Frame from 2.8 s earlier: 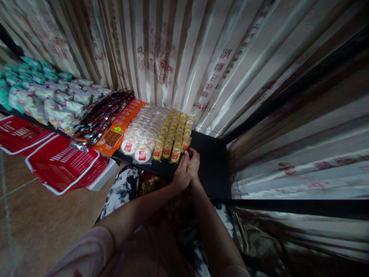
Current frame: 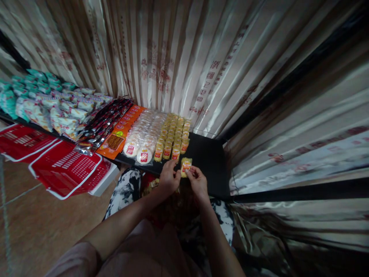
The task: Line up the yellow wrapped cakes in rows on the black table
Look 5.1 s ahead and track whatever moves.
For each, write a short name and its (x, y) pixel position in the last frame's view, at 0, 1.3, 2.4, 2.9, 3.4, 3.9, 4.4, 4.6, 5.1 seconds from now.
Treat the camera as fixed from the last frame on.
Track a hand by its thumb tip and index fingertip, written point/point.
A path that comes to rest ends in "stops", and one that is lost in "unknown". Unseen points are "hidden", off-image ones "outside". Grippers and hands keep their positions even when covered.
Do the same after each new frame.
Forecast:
yellow wrapped cake: (186, 166) (184, 152) stops
yellow wrapped cake: hidden hidden hidden hidden hidden (161, 188) (171, 181) (184, 168) (185, 156)
left hand: (178, 171)/(179, 161) (188, 165)/(188, 156) (154, 202)/(156, 200) (153, 202)/(155, 198) (155, 198)/(158, 197) (158, 182)/(160, 184) (168, 171)/(171, 176) (175, 170)/(178, 167) (177, 172)/(182, 168)
right hand: (186, 170)/(188, 167) (186, 156)/(188, 152) (158, 205)/(153, 197) (161, 203)/(155, 195) (162, 201)/(158, 192) (163, 197)/(164, 184) (172, 188)/(173, 179) (182, 175)/(186, 170) (182, 159)/(188, 157)

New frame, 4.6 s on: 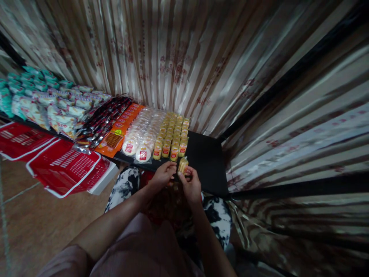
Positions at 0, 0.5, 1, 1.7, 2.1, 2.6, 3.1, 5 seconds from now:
yellow wrapped cake: (183, 165) (184, 154) stops
left hand: (174, 168)/(177, 165) (176, 169)/(180, 166) (175, 167)/(179, 164) (172, 163)/(176, 157) (172, 164)/(176, 156) (169, 163)/(171, 152) (164, 162)/(164, 151) unknown
right hand: (180, 172)/(185, 168) (181, 157)/(187, 155) (182, 156)/(187, 155) (182, 156)/(186, 154) (182, 155)/(185, 152) (181, 156)/(185, 152) (180, 157)/(184, 152) (159, 200)/(156, 198)

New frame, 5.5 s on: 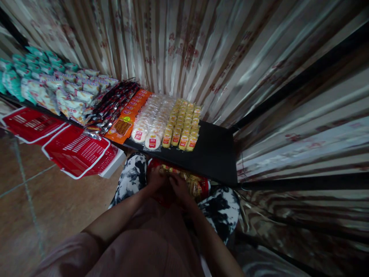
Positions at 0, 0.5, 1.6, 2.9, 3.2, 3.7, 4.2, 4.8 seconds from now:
yellow wrapped cake: (167, 175) (174, 169) (179, 149) (177, 143) stops
yellow wrapped cake: hidden hidden hidden hidden hidden hidden (166, 186) (182, 166)
left hand: (166, 176)/(165, 170) (168, 168)/(166, 165) (175, 152)/(177, 143) (170, 155)/(176, 146) (171, 169)/(175, 169) (155, 187)/(158, 185) unknown
right hand: (171, 178)/(168, 174) (180, 172)/(180, 165) (180, 155)/(181, 152) (185, 152)/(182, 145) (181, 167)/(177, 163) unknown

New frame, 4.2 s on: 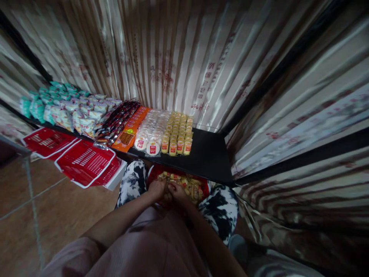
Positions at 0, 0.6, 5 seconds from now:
yellow wrapped cake: (168, 189) (180, 167) (194, 124)
right hand: (169, 186)/(166, 184) (184, 169)/(182, 166) (175, 185)/(169, 178)

